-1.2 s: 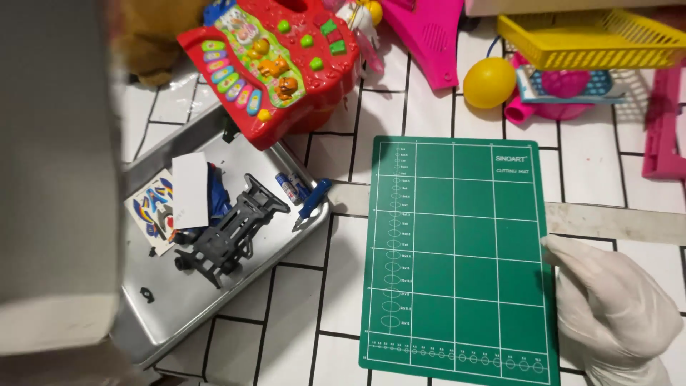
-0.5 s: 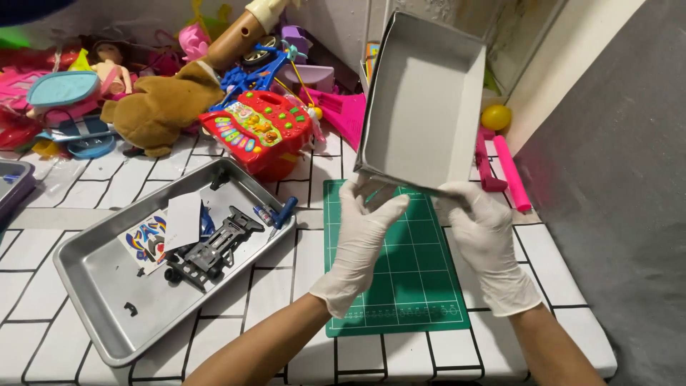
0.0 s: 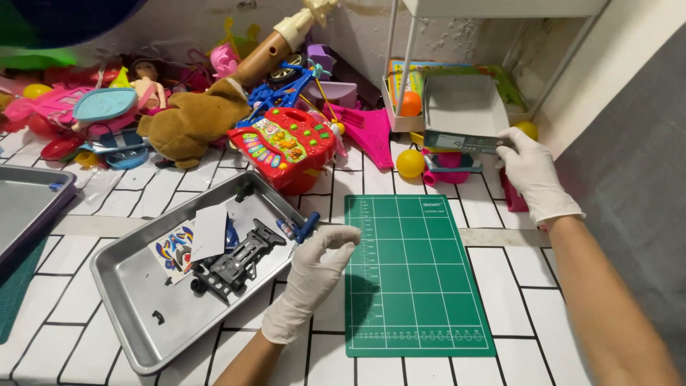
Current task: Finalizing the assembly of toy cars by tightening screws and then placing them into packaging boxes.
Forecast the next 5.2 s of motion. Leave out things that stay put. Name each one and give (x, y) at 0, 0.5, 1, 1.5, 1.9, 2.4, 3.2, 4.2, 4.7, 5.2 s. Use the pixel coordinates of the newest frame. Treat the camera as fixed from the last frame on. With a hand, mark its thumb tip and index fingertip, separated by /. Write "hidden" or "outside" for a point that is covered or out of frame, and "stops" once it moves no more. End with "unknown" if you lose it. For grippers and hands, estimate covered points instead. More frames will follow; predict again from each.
black toy car chassis: (238, 262) (238, 262) (258, 242) (251, 226) (370, 230) (397, 250) (402, 258) stops
colorful sticker sheet: (175, 251) (175, 251) (175, 251) (175, 251) (175, 251) (175, 251) (175, 251) (175, 251) (175, 251) (190, 248)
white paper slip: (209, 232) (209, 232) (209, 232) (209, 232) (209, 232) (209, 232) (209, 232) (209, 232) (209, 232) (219, 221)
left hand: (357, 241)/(361, 225) (215, 246)/(204, 226) (262, 268)/(253, 236) (263, 235)/(250, 196) (371, 224)/(369, 195) (391, 240)/(388, 227) (395, 269)/(383, 234) (373, 245)/(365, 237) (189, 249)/(189, 243) (197, 247)/(197, 245)
right hand: (501, 150)/(495, 139) (493, 178)/(490, 148) (424, 258)/(410, 247) (428, 255)/(417, 244) (422, 257)/(413, 226) (416, 259)/(412, 237) (416, 260)/(414, 246) (418, 268)/(413, 246) (421, 262)/(415, 240) (424, 260)/(417, 237)

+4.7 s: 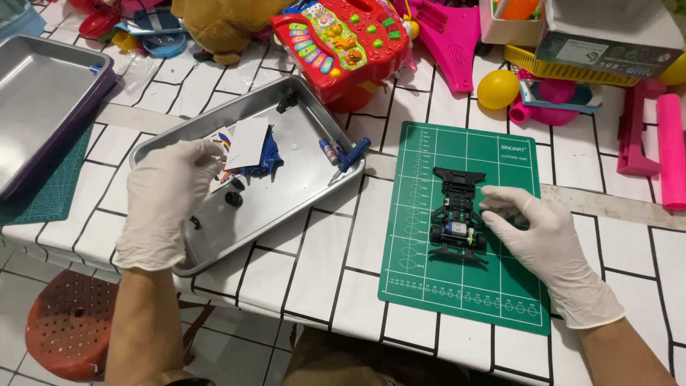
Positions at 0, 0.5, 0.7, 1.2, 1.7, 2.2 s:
colorful sticker sheet: (222, 150) (224, 157) (225, 161) (233, 162) (225, 165) (225, 165)
white paper slip: (248, 143) (257, 132) (256, 127) (269, 122) (267, 128) (267, 128)
left hand: (222, 159)/(223, 152) (233, 157)/(233, 154) (233, 144)/(225, 154) (245, 167)/(254, 147) (227, 146)/(236, 130) (419, 195)/(428, 169)
right hand: (484, 217)/(484, 190) (488, 215)/(487, 187) (488, 216)/(487, 188) (487, 215)/(485, 189) (485, 217)/(484, 189) (492, 205)/(494, 195)

